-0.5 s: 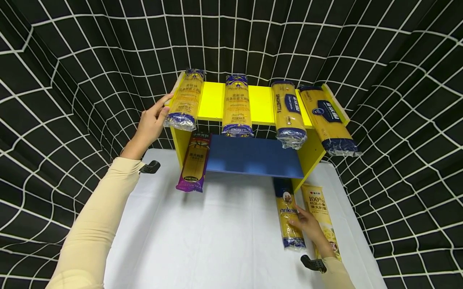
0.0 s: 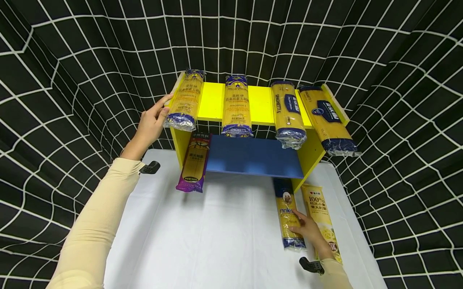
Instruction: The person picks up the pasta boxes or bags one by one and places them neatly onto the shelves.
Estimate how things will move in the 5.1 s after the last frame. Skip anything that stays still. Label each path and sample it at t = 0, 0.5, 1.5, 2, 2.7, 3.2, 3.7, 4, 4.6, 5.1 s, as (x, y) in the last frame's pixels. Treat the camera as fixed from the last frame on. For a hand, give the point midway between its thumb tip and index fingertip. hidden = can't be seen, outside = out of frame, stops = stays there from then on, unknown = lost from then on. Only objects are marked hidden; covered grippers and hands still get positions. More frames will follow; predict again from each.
navy and yellow Ankara spaghetti bag: (288, 213) (288, 213) (286, 211) (273, 212) (252, 216) (250, 214) (249, 201) (252, 197) (252, 190) (249, 188)
right hand: (296, 219) (294, 218) (290, 215) (278, 216) (262, 222) (260, 220) (260, 209) (260, 203) (259, 195) (256, 193)

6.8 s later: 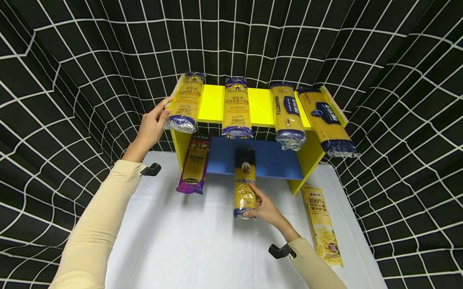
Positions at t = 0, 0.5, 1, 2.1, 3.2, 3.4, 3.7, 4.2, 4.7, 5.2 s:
navy and yellow Ankara spaghetti bag: (245, 183) (244, 177) (244, 172) (244, 169) stops
right hand: (250, 198) (250, 191) (250, 184) (251, 178) (259, 179) (271, 185) (298, 193) (326, 211) (323, 223) (322, 220)

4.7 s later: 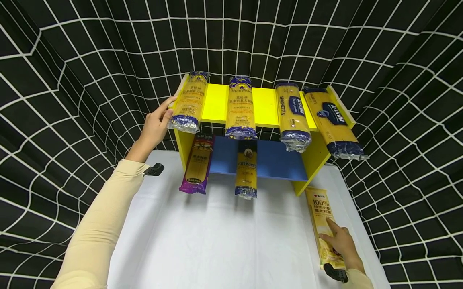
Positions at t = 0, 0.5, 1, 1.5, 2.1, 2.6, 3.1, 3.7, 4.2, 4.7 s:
pale yellow 100% durum pasta bag: (325, 226) (325, 226) (323, 224) (319, 225) (322, 224) (328, 216) (350, 193) (385, 164) (387, 153) (347, 155)
right hand: (328, 225) (327, 223) (327, 222) (324, 224) (326, 224) (334, 218) (353, 200) (380, 184) (377, 179) (344, 180)

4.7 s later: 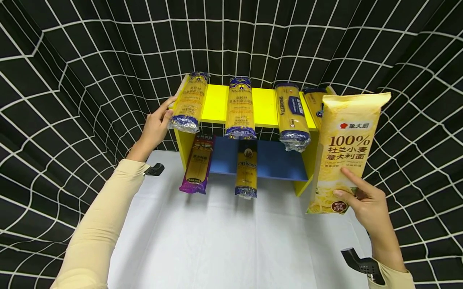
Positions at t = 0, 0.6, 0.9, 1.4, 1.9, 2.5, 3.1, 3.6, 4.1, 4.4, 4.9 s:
pale yellow 100% durum pasta bag: (345, 154) (283, 175) (261, 186) (262, 191) (281, 189) (297, 190) (300, 196) (300, 193) stops
right hand: (343, 180) (298, 194) (280, 199) (276, 200) (290, 192) (304, 193) (309, 196) (311, 195) (311, 201) (311, 204) (306, 211)

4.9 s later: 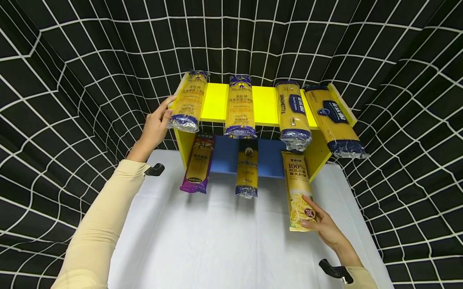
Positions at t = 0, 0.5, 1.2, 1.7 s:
pale yellow 100% durum pasta bag: (299, 191) (298, 179) (297, 170) (297, 168)
right hand: (307, 210) (309, 199) (311, 187) (311, 185)

